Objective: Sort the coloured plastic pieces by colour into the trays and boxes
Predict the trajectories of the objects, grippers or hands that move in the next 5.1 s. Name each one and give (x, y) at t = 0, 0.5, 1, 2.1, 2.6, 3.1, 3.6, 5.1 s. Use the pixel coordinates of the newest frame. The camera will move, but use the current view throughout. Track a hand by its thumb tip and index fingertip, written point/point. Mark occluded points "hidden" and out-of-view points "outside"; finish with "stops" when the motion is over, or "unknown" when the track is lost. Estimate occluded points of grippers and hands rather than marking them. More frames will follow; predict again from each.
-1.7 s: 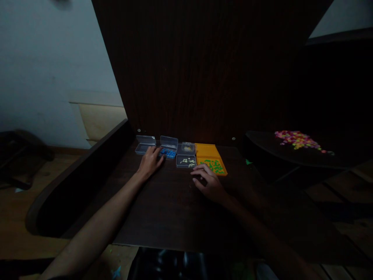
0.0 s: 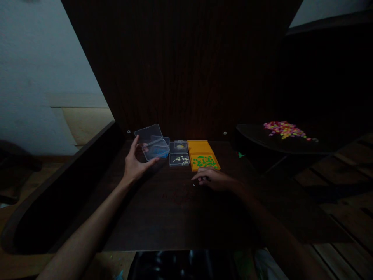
nearly empty clear hinged box: (153, 143) (177, 164) (177, 165) (177, 165) (177, 166) (179, 173) (179, 171) (174, 164)
left hand: (158, 160)/(138, 135) (177, 179)/(166, 147) (176, 181)/(168, 150) (177, 180)/(169, 150) (178, 182)/(170, 151) (184, 188)/(177, 155) (183, 185)/(174, 154) (177, 176)/(168, 149)
right hand: (200, 182)/(191, 182) (200, 181)/(194, 182) (201, 181)/(196, 183) (200, 181)/(199, 183) (197, 173)/(196, 176) (188, 175)/(186, 177) (191, 171)/(185, 169) (198, 183)/(196, 185)

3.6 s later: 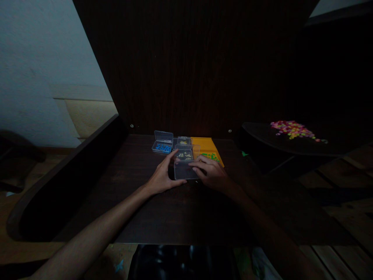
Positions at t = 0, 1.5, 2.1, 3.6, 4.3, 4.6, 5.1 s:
nearly empty clear hinged box: (185, 166) (180, 159) (180, 159) (186, 167) (182, 158) (180, 158) (177, 156)
left hand: (186, 182)/(178, 150) (180, 172)/(172, 145) (180, 172)/(172, 145) (189, 181)/(182, 152) (182, 172)/(172, 146) (180, 170)/(170, 146) (178, 168)/(167, 146)
right hand: (195, 168)/(188, 166) (200, 180)/(198, 181) (202, 179)/(200, 180) (196, 171)/(194, 170) (203, 185)/(198, 182) (199, 183)/(195, 183) (201, 182)/(194, 181)

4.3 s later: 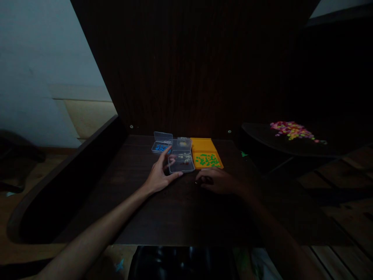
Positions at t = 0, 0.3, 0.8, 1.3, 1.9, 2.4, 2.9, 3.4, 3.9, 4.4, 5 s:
nearly empty clear hinged box: (181, 159) (180, 159) (177, 157) (173, 154) (173, 151) (174, 153) stops
left hand: (182, 173)/(172, 147) (180, 171)/(169, 147) (178, 169)/(167, 147) (174, 165)/(162, 145) (176, 163)/(163, 144) (176, 164)/(161, 146) (175, 166)/(161, 146) stops
right hand: (202, 186)/(198, 183) (199, 184)/(195, 184) (201, 183)/(194, 181) (197, 185)/(196, 184) (195, 185)/(192, 187) (197, 176)/(196, 179) (198, 176)/(192, 176) (198, 175)/(195, 179) (198, 176)/(193, 178) (200, 177)/(196, 178) (194, 178)/(195, 179)

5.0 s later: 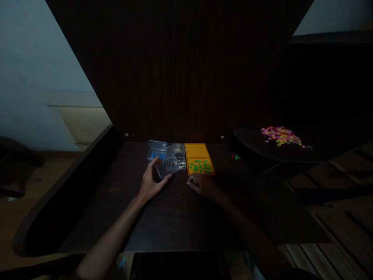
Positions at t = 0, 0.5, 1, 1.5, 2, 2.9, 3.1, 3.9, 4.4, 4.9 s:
right hand: (188, 184)/(189, 185) (191, 183)/(192, 184) (189, 186)/(189, 186) (191, 192)/(188, 188) (190, 190)/(189, 188) (189, 190)/(187, 186) (188, 189)/(187, 187) stops

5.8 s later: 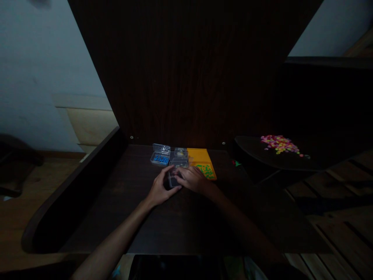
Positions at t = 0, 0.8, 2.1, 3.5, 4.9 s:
left hand: (179, 187)/(173, 167) (177, 182)/(166, 160) (180, 187)/(173, 163) (177, 186)/(170, 161) (177, 185)/(169, 161)
right hand: (176, 178)/(176, 174) (195, 191)/(193, 186) (180, 175)/(178, 175) (193, 204)/(189, 199) (188, 196)/(185, 196)

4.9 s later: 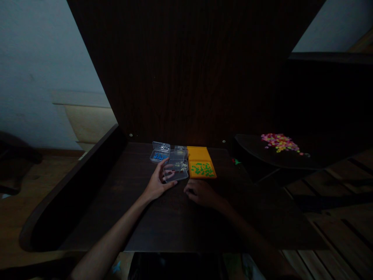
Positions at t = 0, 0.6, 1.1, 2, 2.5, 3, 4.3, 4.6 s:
right hand: (188, 194)/(185, 194) (186, 200)/(184, 195) (186, 201)/(184, 196) (188, 196)/(188, 193) (177, 181)/(177, 177) (179, 178)/(177, 177) (178, 180)/(177, 179) (184, 184)/(179, 185)

